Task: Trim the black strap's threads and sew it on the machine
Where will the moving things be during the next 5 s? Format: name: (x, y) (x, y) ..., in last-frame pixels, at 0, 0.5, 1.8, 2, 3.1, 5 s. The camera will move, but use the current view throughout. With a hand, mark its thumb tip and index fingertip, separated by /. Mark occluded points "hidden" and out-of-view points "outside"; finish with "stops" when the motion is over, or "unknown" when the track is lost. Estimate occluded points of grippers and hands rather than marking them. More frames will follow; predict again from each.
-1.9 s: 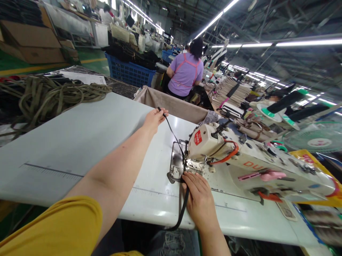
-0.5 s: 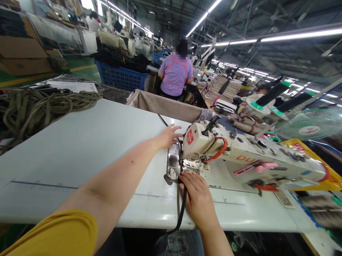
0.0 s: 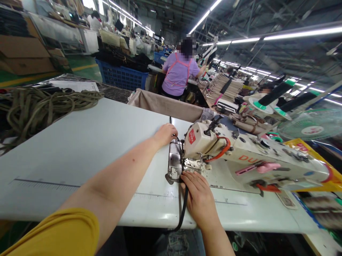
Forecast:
black strap: (181, 156) (181, 155) (179, 150) (178, 148) (178, 151) (183, 158)
left hand: (176, 138)/(176, 138) (170, 129)/(170, 129) unknown

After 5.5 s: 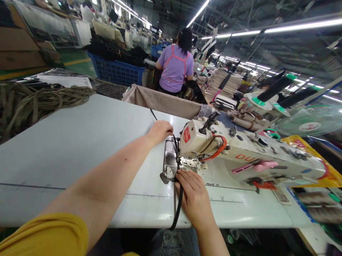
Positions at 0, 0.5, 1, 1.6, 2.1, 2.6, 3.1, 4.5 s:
black strap: (177, 155) (176, 153) (175, 150) (172, 147) (171, 146) (168, 146) (169, 141) (175, 152)
left hand: (175, 134)/(171, 134) (167, 125)/(164, 126) (158, 118)/(156, 119) (144, 108)/(145, 109) (130, 104)/(131, 104) (119, 100)/(123, 99) (122, 103)/(124, 99) (143, 120)/(141, 121)

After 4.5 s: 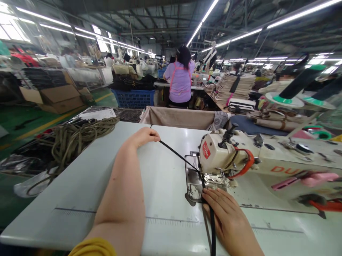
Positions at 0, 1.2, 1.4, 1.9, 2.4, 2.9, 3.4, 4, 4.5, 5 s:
black strap: (196, 169) (165, 145) (162, 145) (165, 146) (162, 145) (168, 144) stops
left hand: (160, 140)/(158, 141) (141, 117)/(135, 126) (144, 117)/(138, 125) (150, 119)/(145, 126) (152, 121)/(147, 129) (156, 128)/(153, 131) (153, 124)/(149, 129) (151, 123)/(147, 128) (148, 120)/(147, 119) (147, 120)/(144, 118)
right hand: (206, 206)/(201, 195) (165, 150)/(166, 139) (165, 145)/(162, 150) (167, 148)/(164, 150) (163, 147)/(161, 150) (173, 145)/(170, 148) (172, 147)/(169, 147) (174, 148)/(170, 147) (169, 148)/(169, 148) (173, 147)/(171, 148)

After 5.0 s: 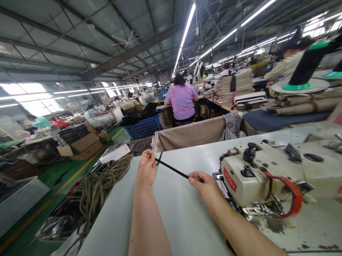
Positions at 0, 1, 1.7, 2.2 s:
black strap: (184, 175) hidden hidden (239, 211)
right hand: (190, 177)/(188, 178) (191, 177)/(188, 168) (177, 193)/(171, 192) outside

